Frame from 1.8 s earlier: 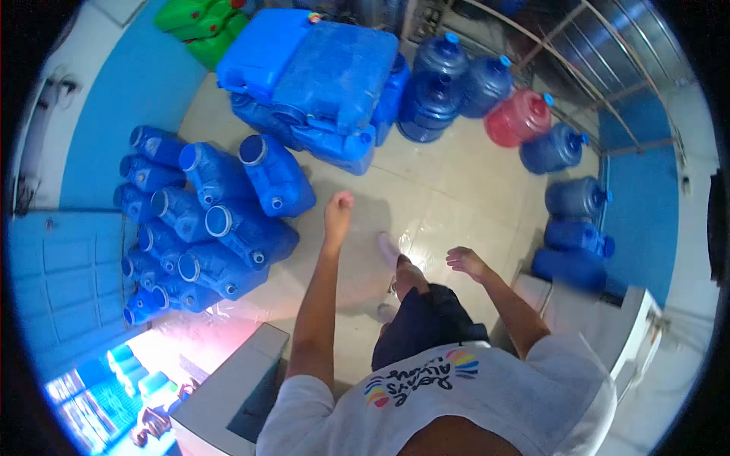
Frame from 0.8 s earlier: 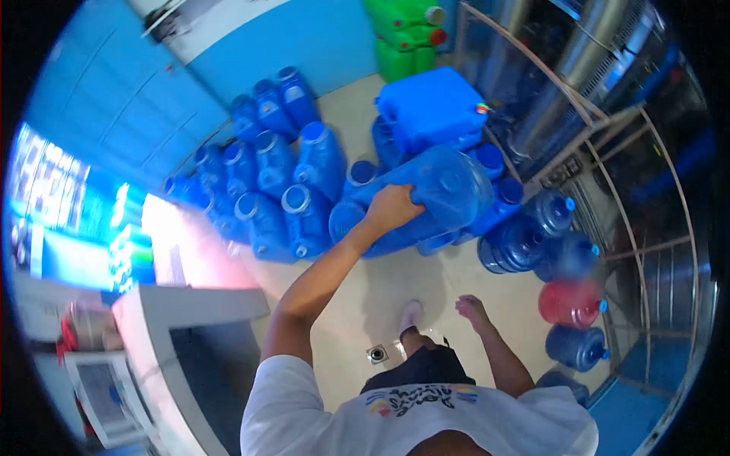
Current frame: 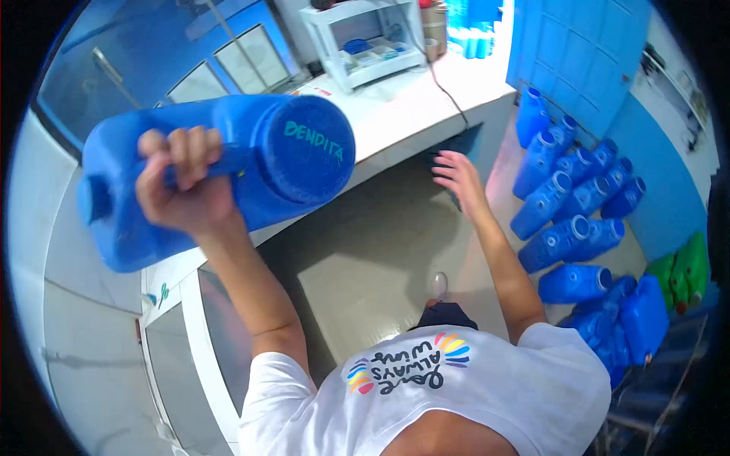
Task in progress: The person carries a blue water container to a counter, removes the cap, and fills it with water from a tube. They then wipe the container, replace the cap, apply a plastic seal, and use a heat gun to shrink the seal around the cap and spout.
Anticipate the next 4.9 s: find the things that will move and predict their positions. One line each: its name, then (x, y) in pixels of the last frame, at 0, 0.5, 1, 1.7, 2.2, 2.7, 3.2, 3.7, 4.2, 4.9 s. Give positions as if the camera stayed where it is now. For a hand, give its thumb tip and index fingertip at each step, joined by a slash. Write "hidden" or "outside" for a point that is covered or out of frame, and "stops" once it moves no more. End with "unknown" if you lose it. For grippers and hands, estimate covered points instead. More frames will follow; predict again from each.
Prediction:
blue water container: (211, 171) (245, 48) (245, 50) (242, 49) (250, 64) (272, 93) (265, 94) (295, 48) (291, 57) (301, 69)
round blue lid: (308, 148) hidden hidden (318, 103) (371, 103) stops
left hand: (154, 155)/(162, 168) (306, 96)/(302, 98) (300, 91)/(297, 91) (296, 86)/(285, 76) (181, 52)/(182, 61) (244, 40)/(250, 42) (274, 106)/(236, 118) (327, 75)/(278, 92) (320, 75)/(274, 98) (379, 99)/(377, 77)
right hand: (459, 156)/(444, 153) (296, 114)/(289, 128) (304, 92)/(295, 98) (320, 118)/(315, 91) (382, 114)/(381, 88) (304, 54)/(299, 61) (290, 64)/(283, 72) (285, 83)/(283, 89) (264, 79)/(263, 88) (381, 46)/(381, 46)

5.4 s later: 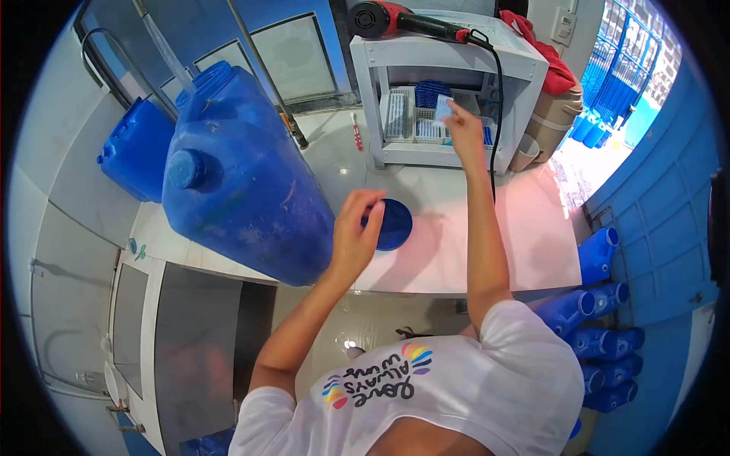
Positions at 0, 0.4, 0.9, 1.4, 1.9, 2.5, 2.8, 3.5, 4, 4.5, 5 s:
clear printed plastic seal: (444, 109) (403, 182) (271, 225) (171, 179) (177, 176) (185, 172) (190, 173) (190, 168) (182, 170) stops
red and black heat gun: (401, 22) (401, 22) (401, 22) (377, 20) (381, 20) outside (505, 21) (493, 79) (423, 146) (405, 158) (398, 215)
left hand: (387, 210)/(384, 194) (407, 182)/(401, 186) (253, 246)/(247, 241) (155, 187)/(156, 179) (192, 180)/(187, 172) (189, 185)/(180, 148) (188, 202)/(197, 153) (204, 166)/(174, 169) (202, 179)/(147, 163) (205, 186)/(141, 176) (196, 229)/(136, 203)
right hand: (444, 120)/(447, 110) (418, 196)/(413, 170) (287, 220)/(289, 217) (397, 15)/(402, 4) (409, 26)/(408, 20) (442, 4)/(447, 11) (506, 51)/(490, 46) (511, 144)/(472, 109) (441, 228)/(413, 201) (417, 247)/(392, 220) (398, 300)/(383, 265)

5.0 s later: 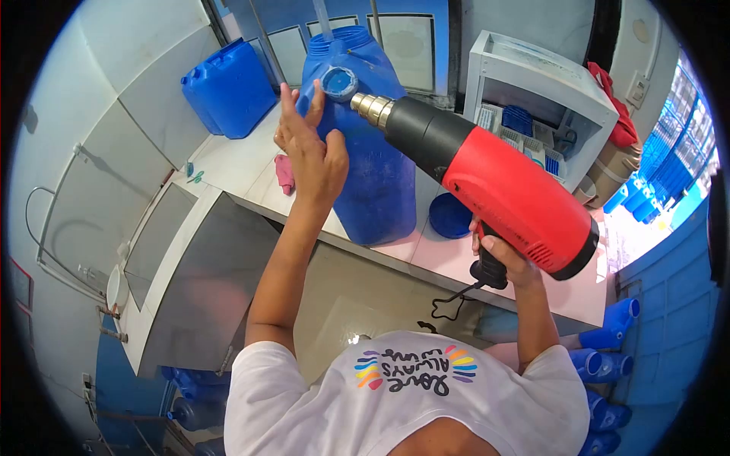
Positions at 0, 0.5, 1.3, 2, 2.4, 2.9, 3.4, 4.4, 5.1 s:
clear printed plastic seal: (339, 83) (339, 83) (339, 83) (342, 84) (340, 83) (179, 160) hidden hidden hidden
clear printed plastic seal: hidden hidden hidden hidden hidden hidden hidden (508, 125) (330, 88)
red and black heat gun: (496, 182) (517, 166) (561, 41) (525, 45) (538, 58) stops
left hand: (332, 132)/(291, 85) (306, 146)/(267, 103) (353, 84)/(331, 52) (335, 101)/(333, 90) (343, 95)/(337, 88) (180, 168)/(175, 166) (274, 245)/(273, 250) (503, 132)/(496, 128) (313, 90)/(315, 96)
right hand: (487, 242)/(479, 214) (505, 231)/(497, 199) (560, 66)/(565, 75) (542, 54)/(546, 31) (368, 106)/(360, 65) (345, 109)/(348, 65) (522, 136)/(522, 132) (512, 141)/(513, 113) (501, 53)/(501, 42)

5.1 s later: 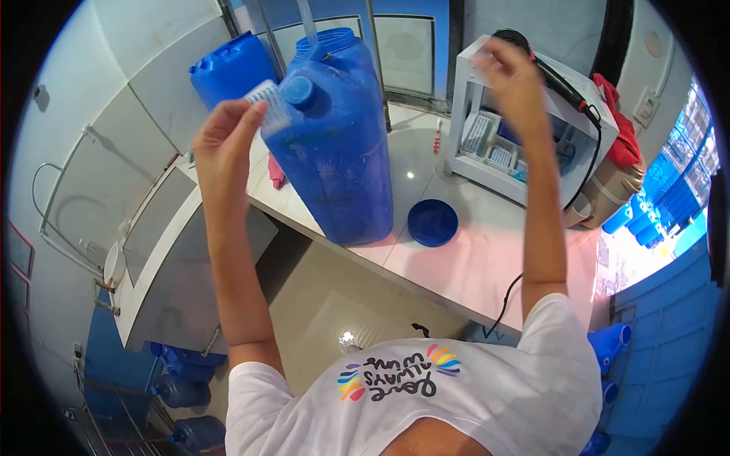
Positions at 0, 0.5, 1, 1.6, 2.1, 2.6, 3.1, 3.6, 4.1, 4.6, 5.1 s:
blue water container: (331, 142) (331, 142) (331, 142) (331, 142) (331, 142) (331, 142) (331, 142) (331, 142) (331, 142) (333, 118) (307, 115)
clear printed plastic seal: (268, 106) (305, 93) (297, 90) (296, 92) (295, 93) (300, 90) stops
red and black heat gun: (542, 68) (513, 51) (574, 67) (494, 150) (468, 167) (472, 168) (564, 114) (565, 42) (530, 60) (548, 69) (548, 69)
left hand: (262, 105)/(266, 109) (308, 83)/(300, 83) (313, 101)/(290, 70) (313, 108)/(271, 79) (307, 114)/(250, 82) (292, 136)/(235, 97) (312, 103)/(288, 76) (306, 78)/(277, 64) (321, 86)/(301, 73) (381, 177)/(318, 175) (255, 174)/(238, 165)
right hand: (477, 58)/(481, 46) (528, 73)/(533, 69) (574, 83)/(563, 88) (486, 210)/(472, 185) (461, 229)/(451, 200) (468, 234)/(459, 200) (568, 163)/(547, 147) (569, 67)/(574, 66) (550, 77)/(548, 66) (372, 65)/(355, 77) (384, 81)/(371, 89)

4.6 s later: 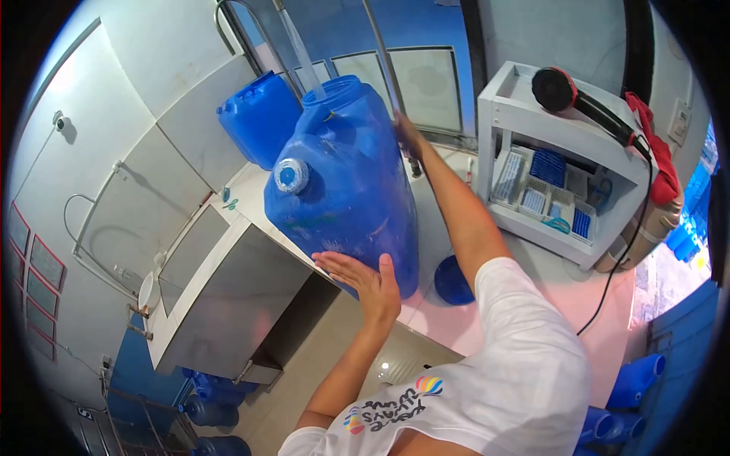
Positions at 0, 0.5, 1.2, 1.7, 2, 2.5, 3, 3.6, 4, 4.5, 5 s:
blue water container: (346, 182) (320, 179) (333, 149) (344, 157) stops
pink cloth: (304, 215) (304, 215) (304, 215) (304, 215) (305, 215) (255, 224) (240, 229) (271, 228) (286, 227) (303, 217) (303, 217)
left hand: (393, 255)/(328, 251) (271, 241)/(257, 227) (290, 142)/(304, 138) (325, 162)/(317, 157) (319, 202)/(316, 195) (258, 220)/(265, 215) (242, 223)/(237, 217) (293, 290)/(297, 288) (274, 205)/(279, 207) (309, 228)/(312, 223) (457, 228)/(460, 230)
right hand: (389, 111)/(373, 124) (399, 134)/(388, 141) (331, 196)/(358, 179) (314, 211)/(327, 189) (296, 241)/(294, 225) (255, 235)/(259, 229) (242, 216)/(238, 221) (276, 283)/(280, 283) (322, 247)/(326, 253) (533, 201)/(536, 196) (497, 216)/(500, 220)

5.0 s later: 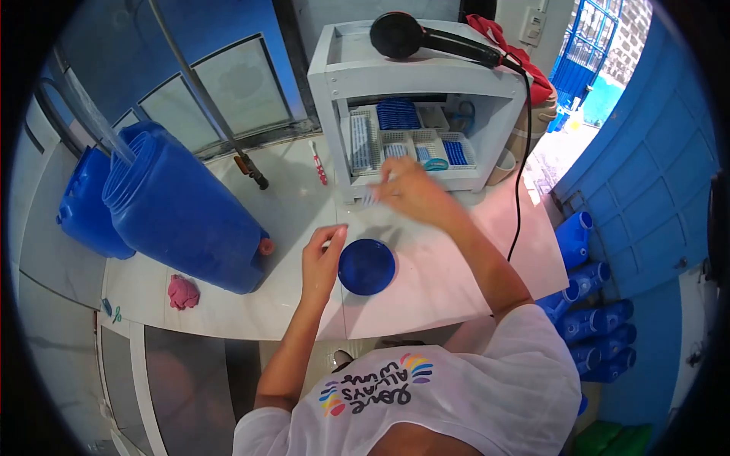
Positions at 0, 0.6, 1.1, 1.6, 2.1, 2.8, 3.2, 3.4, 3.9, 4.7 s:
clear printed plastic seal: (372, 195) (305, 246) (284, 260) (273, 279) (264, 282) hidden hidden hidden (268, 253) (270, 253)
red and black heat gun: (424, 40) (424, 40) (424, 40) (424, 40) (424, 40) (413, 16) (533, 104) (483, 206) (354, 264) (331, 248)
red cloth: (513, 55) (499, 40) (470, 29) (463, 32) (465, 32) (458, 57) stops
left hand: (344, 231)/(347, 231) (302, 250)/(302, 252) (283, 266)/(279, 272) (269, 283)/(269, 285) (273, 288)/(269, 284) (277, 257)/(275, 253) (275, 253)/(278, 252) (281, 255)/(279, 251) (272, 268)/(269, 262) (255, 262)/(262, 246)
right hand: (380, 196)/(384, 197) (516, 68)/(524, 55) (475, 50)/(471, 39) (469, 29)/(459, 24) (476, 26)/(475, 33) (428, 32)/(430, 23) (581, 151)/(552, 136) (512, 256)/(486, 245) (361, 295)/(357, 292) (335, 277)/(335, 272)

